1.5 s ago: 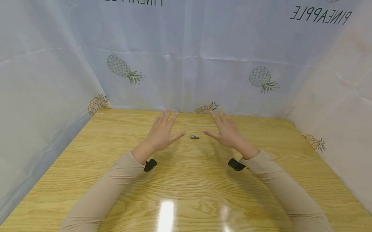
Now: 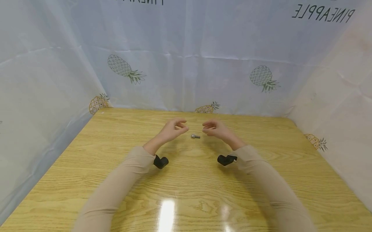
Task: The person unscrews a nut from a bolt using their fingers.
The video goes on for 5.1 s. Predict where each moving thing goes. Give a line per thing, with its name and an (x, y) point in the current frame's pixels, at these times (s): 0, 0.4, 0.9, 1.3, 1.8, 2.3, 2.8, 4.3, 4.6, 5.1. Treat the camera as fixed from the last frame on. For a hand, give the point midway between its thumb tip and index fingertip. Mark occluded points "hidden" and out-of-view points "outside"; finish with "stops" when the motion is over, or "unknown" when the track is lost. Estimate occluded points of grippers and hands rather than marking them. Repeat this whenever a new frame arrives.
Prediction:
left hand: (187, 125) (190, 130) (191, 134) (192, 134) (192, 137) (192, 139) (191, 136) stops
right hand: (203, 127) (201, 131) (199, 135) (199, 137) (198, 138) (198, 139) (197, 137) (197, 132) (195, 133) (192, 134)

